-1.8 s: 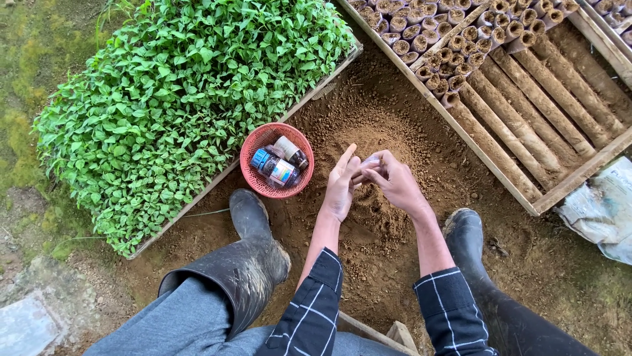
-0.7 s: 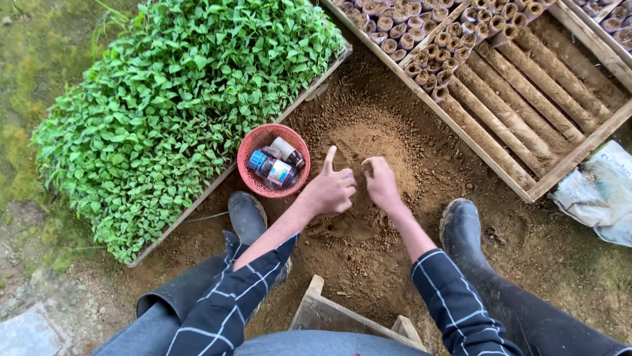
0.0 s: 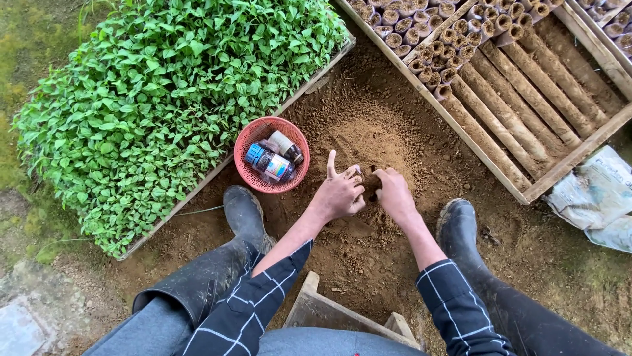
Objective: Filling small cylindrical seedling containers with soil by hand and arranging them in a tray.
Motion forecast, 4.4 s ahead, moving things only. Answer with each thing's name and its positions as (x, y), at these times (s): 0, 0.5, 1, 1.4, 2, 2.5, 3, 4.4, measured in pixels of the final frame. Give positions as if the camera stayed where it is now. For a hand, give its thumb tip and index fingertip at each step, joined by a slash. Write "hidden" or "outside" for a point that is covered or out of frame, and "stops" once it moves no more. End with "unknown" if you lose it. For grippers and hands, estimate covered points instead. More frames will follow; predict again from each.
small translucent plastic seedling bag: (357, 175) (358, 186) (355, 184) (358, 189) (354, 190) (355, 193) (354, 189) (348, 196)
left hand: (356, 194)/(357, 189) (360, 203)/(358, 197) (360, 205)/(355, 195) (361, 203)/(356, 198) (358, 209)/(352, 200) stops
right hand: (379, 190)/(374, 175) (375, 198)/(363, 183) (370, 189)/(361, 174) (369, 197)/(357, 180) (367, 190)/(358, 181) (365, 202)/(356, 188) (365, 192)/(356, 180) (363, 197)/(351, 186)

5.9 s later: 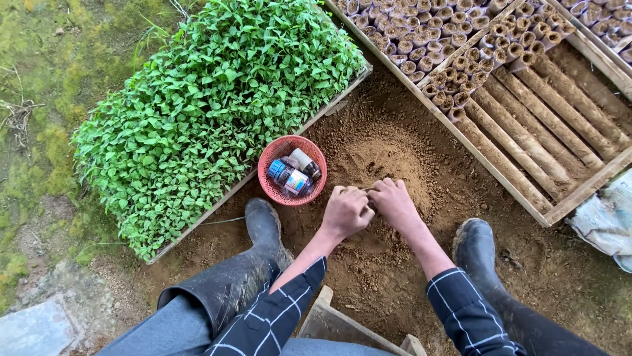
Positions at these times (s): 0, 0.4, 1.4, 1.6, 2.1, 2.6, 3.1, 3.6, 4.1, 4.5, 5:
small translucent plastic seedling bag: (368, 197) (362, 198) (342, 197) (352, 196) (362, 197) (366, 191) (363, 185) (361, 188) (354, 194) (337, 192) (354, 197)
left hand: (366, 205)/(365, 204) (349, 189)/(363, 193) (334, 183)/(342, 189) (350, 182)/(356, 189) (361, 180)/(371, 190) (369, 178)/(369, 193) (368, 171)/(366, 185) (363, 171)/(370, 181) (351, 177)/(358, 183) (334, 180)/(340, 185) (349, 179)/(355, 187)
right hand: (373, 201)/(373, 197) (367, 199)/(366, 196) (360, 188)/(354, 183) (350, 197)/(348, 184) (373, 202)/(358, 190) (375, 196)/(367, 189) (370, 190)/(367, 187) (375, 195)/(358, 186) (368, 200)/(350, 188) (359, 202)/(355, 185) (353, 195)/(358, 174)

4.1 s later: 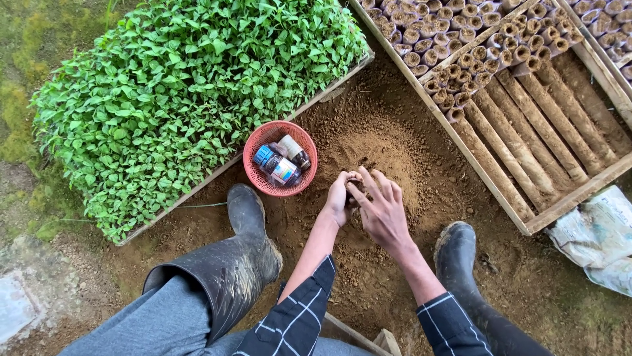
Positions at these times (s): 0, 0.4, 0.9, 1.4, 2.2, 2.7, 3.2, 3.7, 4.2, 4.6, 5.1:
small translucent plastic seedling bag: (353, 192) (334, 189) (352, 194) (360, 190) (355, 190) (357, 189) (362, 185) (369, 195) (483, 149) (515, 85) (523, 73)
left hand: (350, 174)/(357, 181) (331, 175)/(338, 181) (348, 175)/(353, 185) (356, 179)/(365, 186) (350, 179)/(361, 185) (349, 179)/(358, 188) (352, 168)/(369, 175) (358, 169)/(374, 165) (382, 240)/(337, 213) (384, 249)/(334, 219) (391, 252)/(340, 220)
right hand: (367, 200)/(350, 186) (355, 199)/(351, 182) (353, 193)/(360, 172) (353, 206)/(355, 183) (347, 211)/(352, 186) (347, 204)/(355, 189) (380, 201)/(372, 175) (368, 207)/(369, 187) (480, 156)/(477, 141) (511, 85)/(522, 74) (516, 70)/(528, 64)

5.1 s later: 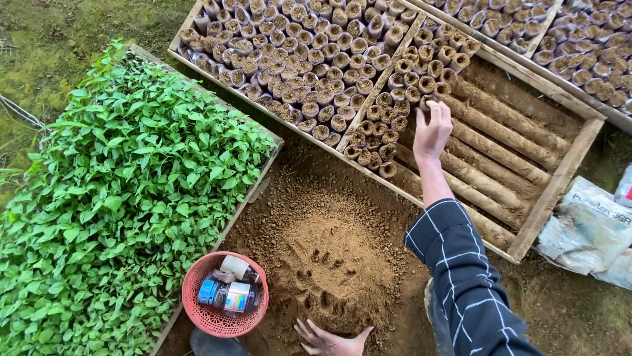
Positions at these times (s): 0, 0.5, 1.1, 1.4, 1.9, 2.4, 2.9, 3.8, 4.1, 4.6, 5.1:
small translucent plastic seedling bag: hidden hidden hidden hidden hidden hidden (258, 320) (355, 294) (328, 294) (313, 300) (323, 313)
small flat clear plastic bag: hidden hidden hidden hidden hidden hidden hidden (271, 305) (225, 313) hidden hidden
left hand: (376, 325)/(307, 318) (374, 322)/(309, 317) (304, 333)/(281, 324) (264, 341)/(258, 330) (292, 346)/(290, 343) (290, 349)/(283, 341) (291, 338)/(300, 333) (273, 299)/(275, 311) (203, 313)/(212, 312) (202, 316)/(207, 313) (231, 310)/(234, 303)
right hand: (418, 108)/(426, 101) (434, 129)/(454, 106) (308, 309)/(308, 293) (306, 301)/(303, 291) (244, 311)/(235, 305) (234, 308)/(236, 305) (265, 312)/(261, 312) (360, 291)/(369, 288) (332, 295)/(329, 283) (318, 298)/(319, 294) (328, 317)/(330, 301)

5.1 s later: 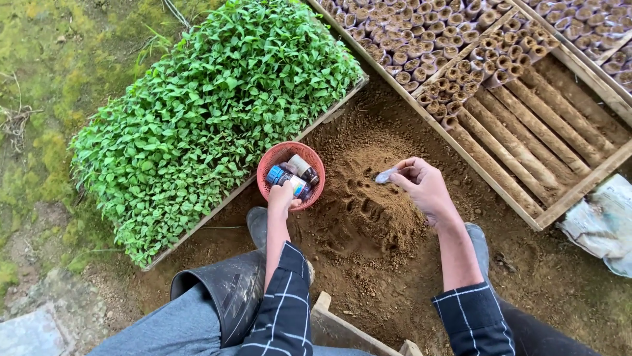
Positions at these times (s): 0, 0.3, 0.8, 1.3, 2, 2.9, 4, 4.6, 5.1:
small translucent plastic seedling bag: (386, 176) (385, 182) (392, 177) (392, 173) (390, 182) (378, 172) (378, 167) (360, 167) hidden
left hand: (302, 176)/(301, 177) (359, 165)/(356, 157) (388, 171)/(383, 151) (389, 160)/(385, 140) (392, 183)/(395, 156) (370, 166)/(364, 145) (375, 168)/(366, 141) (359, 164)/(339, 132) (350, 184)/(353, 187)
right hand: (390, 179)/(394, 169) (389, 185)/(398, 169) (400, 182)/(406, 170) (401, 178)/(407, 168) (400, 185)/(398, 178) (398, 169)/(392, 174) (388, 171)/(390, 162) (360, 194)/(357, 187) (355, 214)/(351, 193)

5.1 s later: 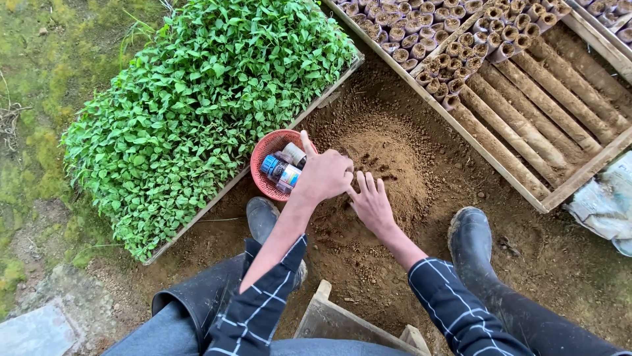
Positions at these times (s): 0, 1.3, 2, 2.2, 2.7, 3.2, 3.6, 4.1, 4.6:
left hand: (344, 171)/(348, 175) (365, 211)/(366, 203) (358, 211)/(359, 203) (360, 215)/(357, 205) (357, 212)/(355, 206) stops
right hand: (353, 201)/(348, 180) (380, 207)/(369, 192) (366, 203)/(359, 182) (371, 206)/(361, 194) (376, 198)/(369, 187) (377, 197)/(363, 183) (376, 197)/(361, 185) (374, 198)/(359, 189) (362, 198)/(356, 183)

